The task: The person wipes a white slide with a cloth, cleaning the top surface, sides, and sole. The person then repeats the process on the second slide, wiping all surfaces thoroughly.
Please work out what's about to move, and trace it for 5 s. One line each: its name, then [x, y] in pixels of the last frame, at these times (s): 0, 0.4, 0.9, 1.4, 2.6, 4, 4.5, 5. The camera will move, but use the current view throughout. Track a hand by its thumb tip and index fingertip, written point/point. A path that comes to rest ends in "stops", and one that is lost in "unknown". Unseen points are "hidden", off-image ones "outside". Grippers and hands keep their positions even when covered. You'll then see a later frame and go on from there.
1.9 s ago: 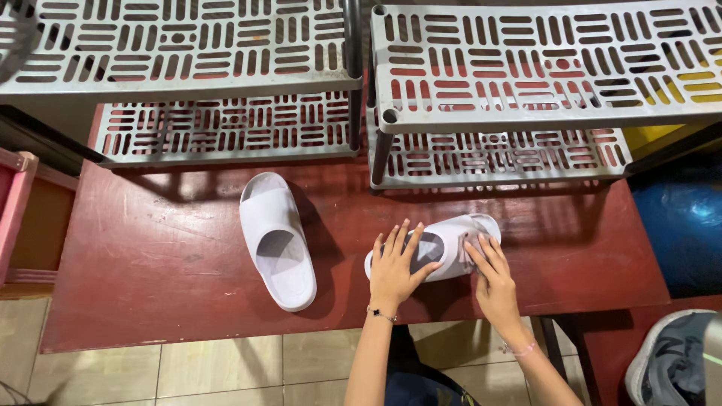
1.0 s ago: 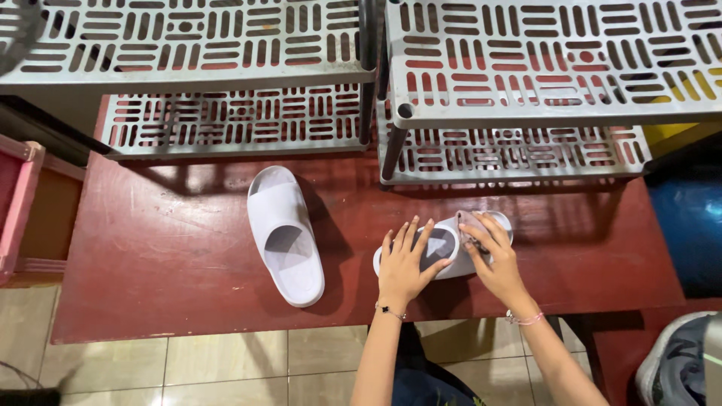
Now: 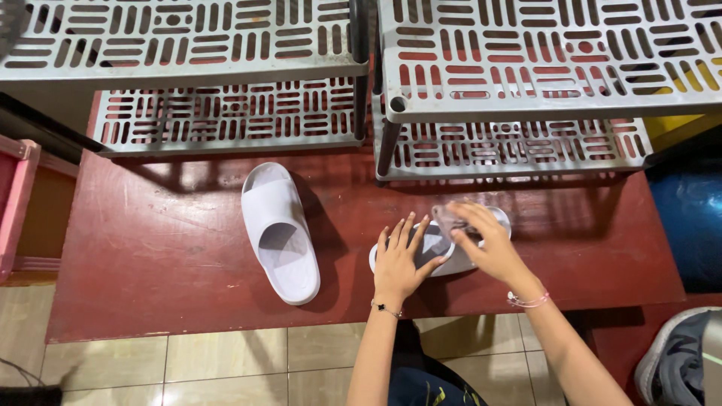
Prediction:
folded mauve cloth: [455, 222] [481, 217] [495, 254] [470, 250] [502, 258] [471, 274] [515, 251] [481, 244]
right hand: [455, 235]/[451, 209] [483, 226]/[481, 204] [495, 268]/[492, 249] [466, 266]/[465, 244] [501, 275]/[500, 255] [475, 294]/[459, 280] [513, 269]/[511, 247] [484, 264]/[477, 240]

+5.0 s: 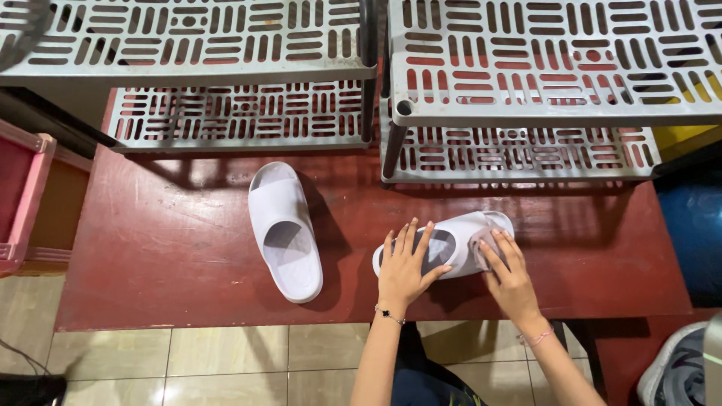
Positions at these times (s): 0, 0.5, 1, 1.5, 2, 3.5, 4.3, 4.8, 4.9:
folded mauve cloth: [485, 248] [494, 242] [481, 241] [501, 248] [501, 253] [453, 230] [485, 243] [489, 270] [492, 265]
right hand: [488, 268]/[481, 243] [496, 263]/[491, 235] [484, 261]/[478, 233] [501, 265]/[499, 241] [498, 265]/[500, 242] [470, 251]/[443, 225] [489, 263]/[479, 234] [492, 292]/[477, 268] [497, 285]/[484, 261]

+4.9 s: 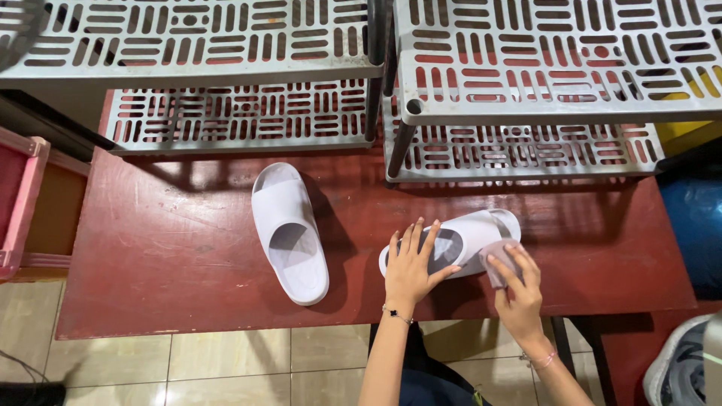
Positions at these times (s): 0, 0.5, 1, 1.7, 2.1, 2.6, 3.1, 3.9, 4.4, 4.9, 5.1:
folded mauve cloth: [499, 262] [479, 252] [482, 254] [507, 257] [523, 248] [487, 247] [511, 249] [488, 241] [509, 247] [466, 231] [470, 227]
right hand: [504, 282]/[491, 258] [469, 266]/[468, 250] [476, 270]/[470, 254] [501, 271]/[493, 256] [514, 258]/[515, 239] [478, 262]/[479, 246] [501, 260]/[504, 243] [479, 253]/[480, 237] [499, 250]/[503, 232] [460, 239]/[461, 220] [462, 228]/[460, 213]

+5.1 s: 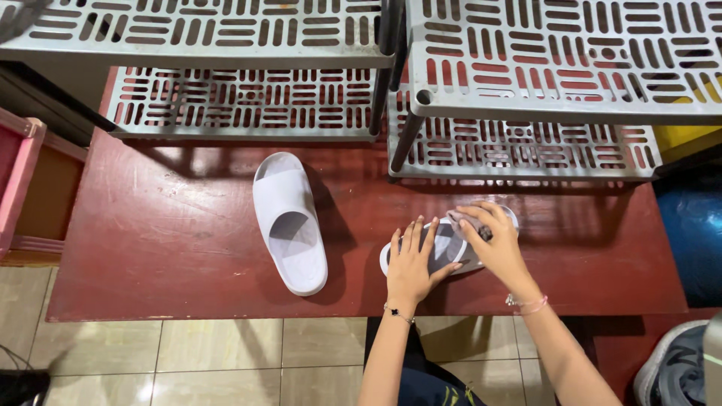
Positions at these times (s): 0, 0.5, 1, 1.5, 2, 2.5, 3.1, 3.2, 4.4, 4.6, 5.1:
white slide sandal: [451, 244] [454, 241] [454, 241] [454, 238] [452, 239] [453, 239] [468, 252] [470, 252] [467, 242] stops
folded mauve cloth: [470, 224] [488, 214] [492, 217] [495, 216] [491, 220] [482, 272] [529, 251] [525, 250] [465, 254] [462, 256] [458, 250]
left hand: [460, 264]/[432, 218] [460, 264]/[433, 219] [459, 264]/[432, 220] [462, 261]/[435, 218] [460, 262]/[433, 217] [459, 261]/[431, 218] [468, 295]/[429, 226] [472, 297]/[434, 225] [414, 224]/[414, 232] stops
right hand: [463, 226]/[461, 210] [482, 215]/[484, 201] [486, 220]/[488, 204] [487, 218]/[490, 203] [486, 222]/[488, 207] [472, 286]/[470, 270] [516, 254]/[531, 234] [513, 254]/[524, 234] [455, 264]/[459, 242] [452, 265]/[456, 244] [450, 259]/[453, 237]

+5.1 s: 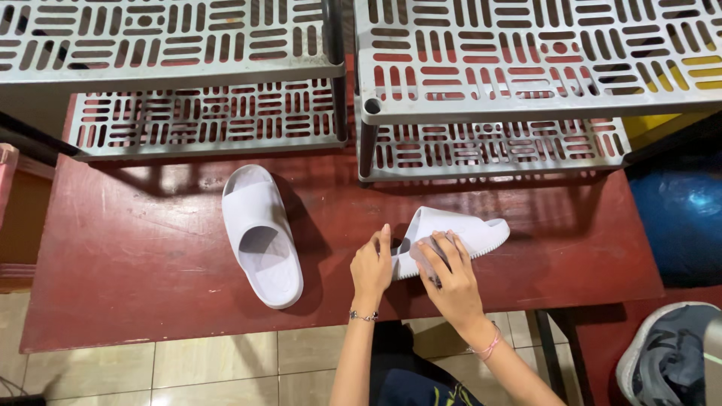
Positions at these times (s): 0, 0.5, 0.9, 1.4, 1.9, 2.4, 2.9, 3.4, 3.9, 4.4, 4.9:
folded mauve cloth: [430, 256] [430, 257] [432, 258] [461, 240] [486, 239] [448, 258] [526, 240] [492, 241] [446, 272] [471, 248] [473, 273]
left hand: [386, 230]/[390, 239] [383, 230]/[388, 239] [388, 232]/[390, 240] [416, 231]/[400, 211] [422, 236]/[407, 221] [421, 238]/[407, 230] [422, 239]/[409, 233] [430, 241]/[409, 236] [429, 237]/[408, 235] [428, 237]/[408, 236] [433, 243]/[411, 242]
right hand: [423, 264]/[423, 243] [424, 267]/[423, 244] [426, 268]/[425, 246] [461, 255]/[451, 232] [478, 241]/[484, 224] [444, 273]/[432, 255] [522, 246]/[524, 227] [485, 246]/[489, 227] [442, 289]/[436, 266] [463, 262]/[463, 236] [468, 289]/[460, 261]

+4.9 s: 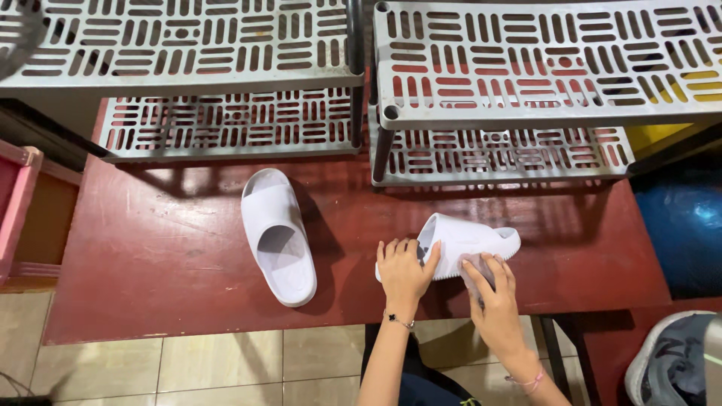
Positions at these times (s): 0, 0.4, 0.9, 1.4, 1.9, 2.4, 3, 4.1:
white slide sandal: [448, 248] [447, 272] [448, 283] [455, 284] [451, 261] [439, 277] [449, 281] [464, 283]
folded mauve cloth: [477, 274] [503, 269] [489, 261] [506, 264] [525, 247] [482, 255] [494, 262] [514, 246]
left hand: [438, 245]/[416, 244] [449, 283]/[422, 250] [460, 316]/[425, 259] [460, 315]/[420, 261] [453, 298]/[422, 249] [435, 294]/[406, 259] [466, 297]/[433, 235] [474, 279]/[455, 236]
right hand: [472, 290]/[464, 262] [496, 275]/[502, 255] [484, 265]/[486, 247] [496, 261]/[503, 248] [520, 240]/[525, 230] [463, 267]/[482, 244] [483, 277]/[495, 246] [492, 254]/[511, 228]

